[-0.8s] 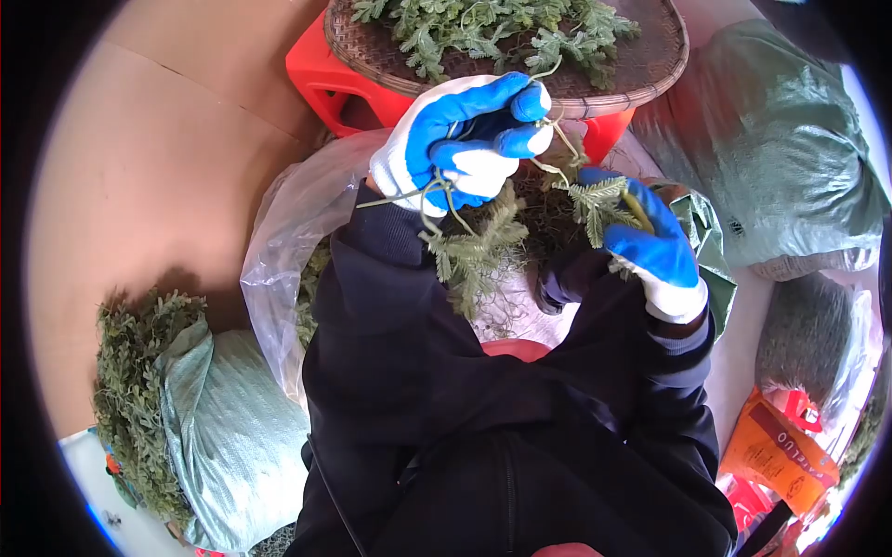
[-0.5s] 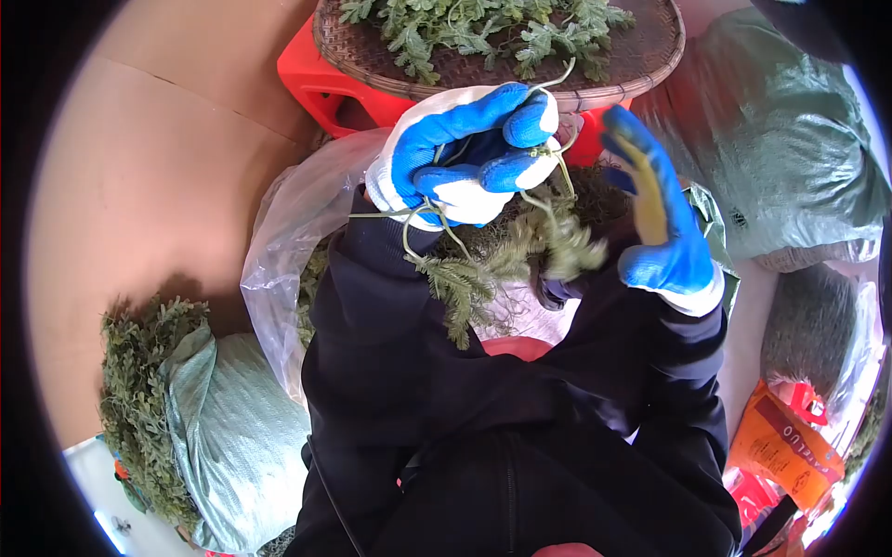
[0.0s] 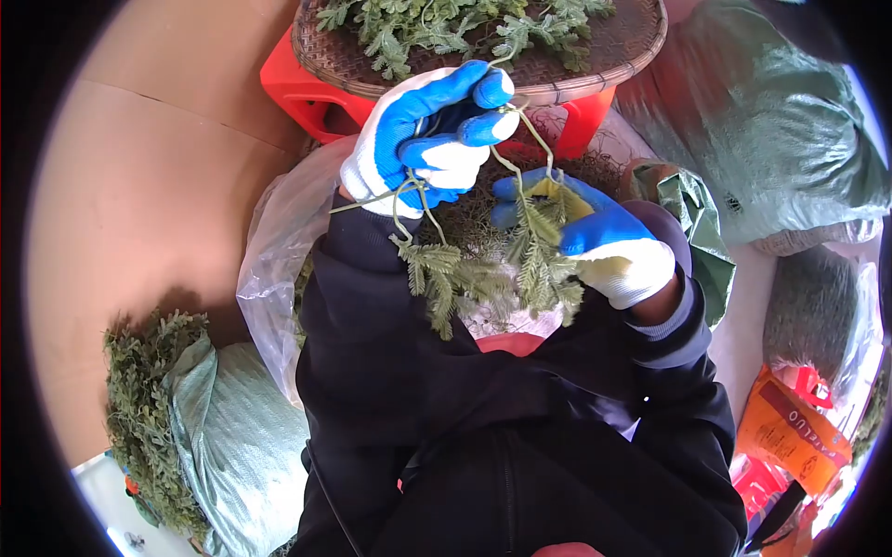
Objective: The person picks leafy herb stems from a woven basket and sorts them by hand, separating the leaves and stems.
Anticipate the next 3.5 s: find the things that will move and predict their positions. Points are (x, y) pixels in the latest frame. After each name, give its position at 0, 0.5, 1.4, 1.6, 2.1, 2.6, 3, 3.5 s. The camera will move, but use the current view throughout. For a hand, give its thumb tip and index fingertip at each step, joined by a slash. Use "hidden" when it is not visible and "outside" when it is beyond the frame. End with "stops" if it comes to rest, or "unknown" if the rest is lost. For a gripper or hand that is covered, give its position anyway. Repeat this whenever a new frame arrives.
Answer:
bunch of leafy herb stems: (502, 240) (516, 241) (533, 242) (508, 237) (520, 299) (586, 235) (566, 250) (540, 297)
left hand: (469, 64)/(491, 99) (486, 84)/(497, 120) (491, 72)/(494, 126) (500, 57)/(525, 92) (278, 71)/(303, 76) (564, 212)/(546, 208) (575, 226)/(580, 222) (470, 84)/(485, 100)
right hand: (569, 240)/(503, 186) (569, 259)/(511, 229) (564, 276)/(529, 164) (495, 276)/(471, 215) (508, 337)/(499, 320) (545, 260)/(537, 231) (533, 291)/(525, 261) (526, 321)/(512, 294)

